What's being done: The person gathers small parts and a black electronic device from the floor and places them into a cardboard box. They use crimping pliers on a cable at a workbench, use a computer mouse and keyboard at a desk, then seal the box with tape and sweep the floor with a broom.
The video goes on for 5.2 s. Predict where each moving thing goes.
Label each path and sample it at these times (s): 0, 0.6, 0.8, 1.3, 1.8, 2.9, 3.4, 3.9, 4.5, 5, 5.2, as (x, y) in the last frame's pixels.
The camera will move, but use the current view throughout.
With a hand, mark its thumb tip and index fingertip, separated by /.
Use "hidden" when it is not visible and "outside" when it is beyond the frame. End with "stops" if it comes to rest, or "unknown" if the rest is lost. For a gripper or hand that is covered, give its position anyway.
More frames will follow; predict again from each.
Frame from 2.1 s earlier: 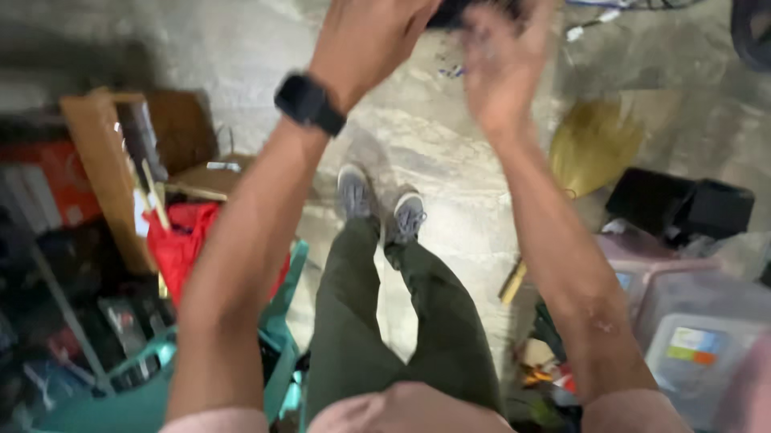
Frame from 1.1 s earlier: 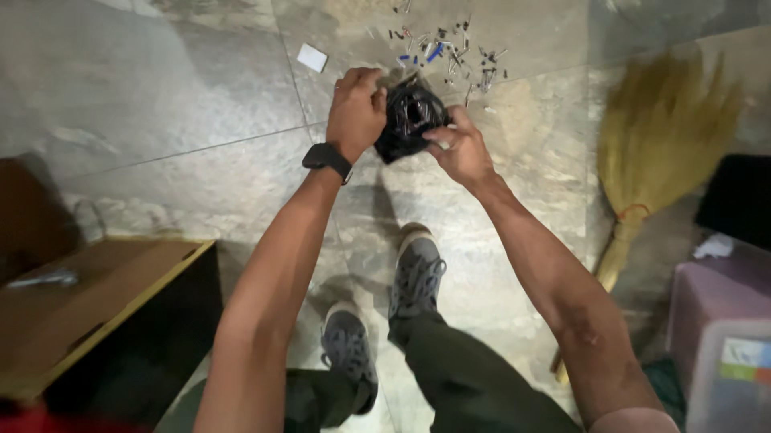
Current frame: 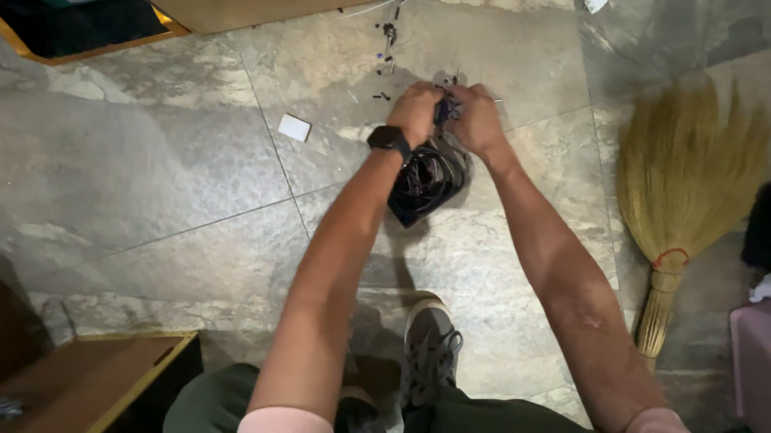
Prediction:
small white square piece: (294, 127) (294, 127) (294, 127) (294, 127) (294, 127) (421, 134) (410, 120) (399, 149) (357, 139) hidden hidden
bunch of small screws and parts: (445, 108) (457, 114) (457, 138) (416, 200) stops
left hand: (429, 107)/(444, 93) (452, 111)/(454, 98) (444, 134)/(448, 122) (417, 141)/(422, 142) (356, 112)/(362, 101) (408, 135)/(421, 114) (406, 126)/(409, 112) (393, 156)/(398, 148) (365, 113)/(357, 55) (405, 80)/(415, 35) (378, 93)/(384, 55)
right hand: (447, 116)/(446, 82) (445, 112)/(445, 99) (449, 138)/(450, 124) (466, 152)/(459, 142) (447, 158)/(453, 134) (424, 142)/(420, 115) (429, 124)/(430, 115) (422, 184)/(423, 167) (497, 92)/(490, 74) (455, 86)/(435, 62) (432, 56)/(408, 27)

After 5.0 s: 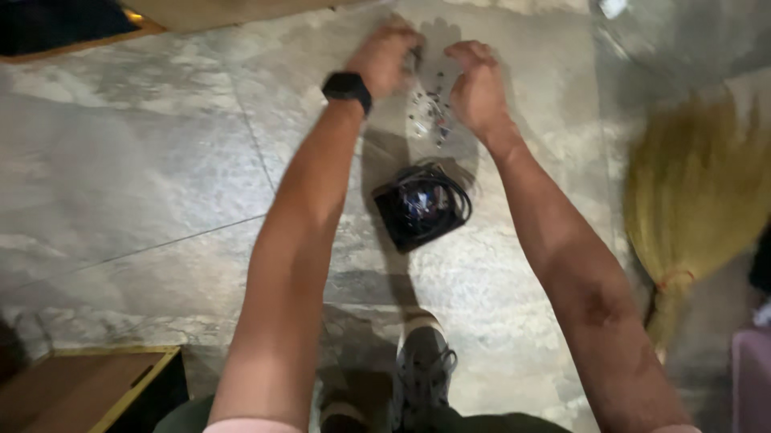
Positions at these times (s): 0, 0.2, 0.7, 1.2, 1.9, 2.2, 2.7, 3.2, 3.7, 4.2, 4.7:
left hand: (412, 68)/(423, 18) (383, 82)/(389, 40) (368, 93)/(364, 49) (365, 76)/(361, 49) (404, 117)/(417, 88) (430, 94)/(434, 89) (418, 106)/(418, 101) (416, 178)/(420, 175) (411, 102)/(418, 95) (427, 108)/(432, 104) (417, 124)/(421, 118)
right hand: (466, 75)/(444, 49) (442, 43)/(416, 10) (436, 34)/(419, 6) (431, 35)/(410, 2) (458, 118)/(457, 96) (429, 136)/(440, 91) (435, 119)/(432, 107) (462, 171)/(454, 160) (459, 161)/(443, 150) (442, 145)/(438, 107) (433, 125)/(434, 118)

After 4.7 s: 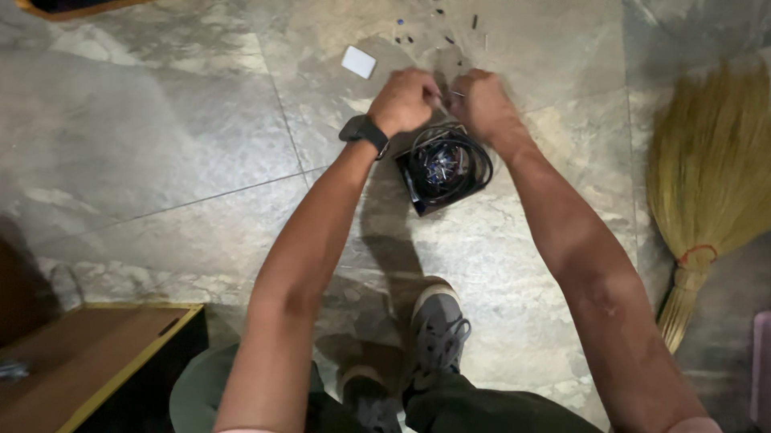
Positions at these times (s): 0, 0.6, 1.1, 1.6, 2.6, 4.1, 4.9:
small black box with coiled cable: (443, 170) (443, 170) (443, 170) (443, 170) (443, 170) (441, 165) (415, 144)
small white square piece: (358, 61) (358, 61) (358, 61) (358, 61) (358, 61) hidden (327, 123)
left hand: (434, 97)/(438, 92) (438, 149)/(436, 143) (449, 97)/(452, 96) (449, 93)/(452, 87) (457, 141)/(466, 139) (424, 157)/(392, 159) (303, 177)/(327, 29)
right hand: (449, 99)/(450, 92) (458, 148)/(454, 146) (462, 99)/(462, 92) (470, 139)/(464, 132) (486, 117)/(479, 115) (454, 152)/(459, 136) (471, 118)/(465, 116)

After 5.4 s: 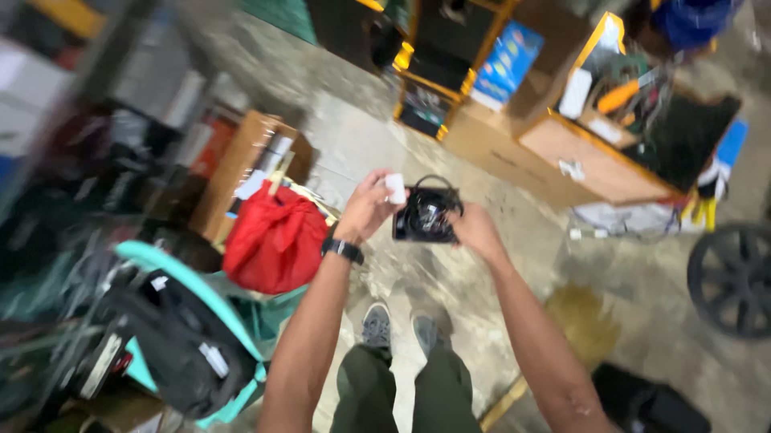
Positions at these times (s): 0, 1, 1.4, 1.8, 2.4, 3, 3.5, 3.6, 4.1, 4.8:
small black box with coiled cable: (426, 214) (284, 398) (303, 411) (334, 376) (329, 377) (332, 368) (340, 337) (343, 330) (366, 314) (372, 287)
small white square piece: (395, 188) outside outside (231, 386) hidden hidden (229, 285) (239, 268) (280, 217) (296, 190)
left hand: (391, 186)/(392, 175) outside/(215, 427) outside (237, 387)/(236, 379) (242, 383)/(238, 376) (239, 369)/(236, 362) (233, 299)/(239, 282) (242, 284)/(248, 267) (285, 238)/(291, 224) (301, 212)/(305, 204)
right hand: (450, 217)/(448, 220) (297, 366)/(304, 363) (319, 384)/(326, 380) (353, 355)/(356, 353) (347, 354)/(355, 353) (349, 349)/(355, 343) (361, 320)/(365, 319) (365, 314)/(369, 314) (386, 298)/(390, 303) (393, 276)/(393, 277)

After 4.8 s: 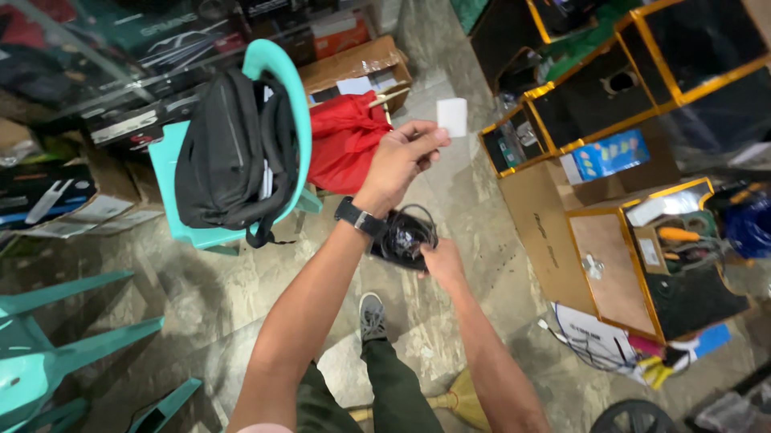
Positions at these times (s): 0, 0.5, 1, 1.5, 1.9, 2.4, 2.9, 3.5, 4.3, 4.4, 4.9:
small black box with coiled cable: (404, 238) (411, 225) (402, 230) (399, 239) (367, 254) (322, 277) (308, 273) (300, 279) (320, 271) (320, 270) (318, 264)
small white square piece: (452, 117) (444, 105) (437, 117) (416, 147) (344, 200) (248, 248) (248, 227) (242, 232) hidden hidden hidden
left hand: (440, 134)/(443, 132) (437, 120)/(439, 129) (427, 129)/(429, 136) (405, 153)/(403, 151) (336, 200)/(340, 192) (252, 241)/(247, 230) (244, 228)/(245, 232) (249, 239)/(243, 233) (238, 221)/(233, 221) (236, 220)/(232, 221) (249, 227)/(244, 225)
right hand: (422, 243)/(418, 245) (432, 231)/(428, 235) (423, 238)/(419, 240) (421, 241)/(418, 243) (382, 252)/(383, 246) (338, 274)/(341, 277) (323, 271)/(333, 273) (316, 275)/(322, 276) (334, 263)/(342, 264) (335, 262)/(341, 263) (332, 256)/(338, 257)

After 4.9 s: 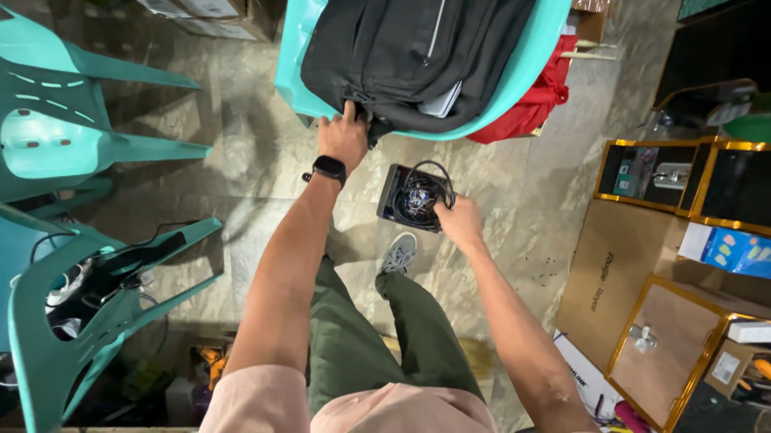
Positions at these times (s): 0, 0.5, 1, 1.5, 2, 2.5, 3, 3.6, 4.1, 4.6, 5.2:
small black box with coiled cable: (414, 197) (403, 196) (418, 193) (415, 193) (301, 170) (200, 295) (206, 373) (200, 342) (186, 327) (170, 357) (170, 357)
left hand: (369, 120)/(363, 114) (364, 130)/(376, 112) (376, 140)/(384, 115) (399, 174)/(402, 156) (240, 190)/(246, 159) (158, 361)/(158, 326) outside/(176, 413) (194, 395)/(198, 384) (203, 352)/(202, 355) (234, 352)/(227, 357) (254, 323)/(247, 330)
right hand: (435, 198)/(436, 201) (423, 201)/(425, 200) (436, 211)/(432, 218) (440, 220)/(435, 221) (356, 177)/(338, 166) (204, 281)/(196, 267) (192, 360)/(191, 354) (199, 344)/(197, 340) (183, 336)/(187, 332) (165, 349)/(166, 347) (186, 304)/(174, 307)

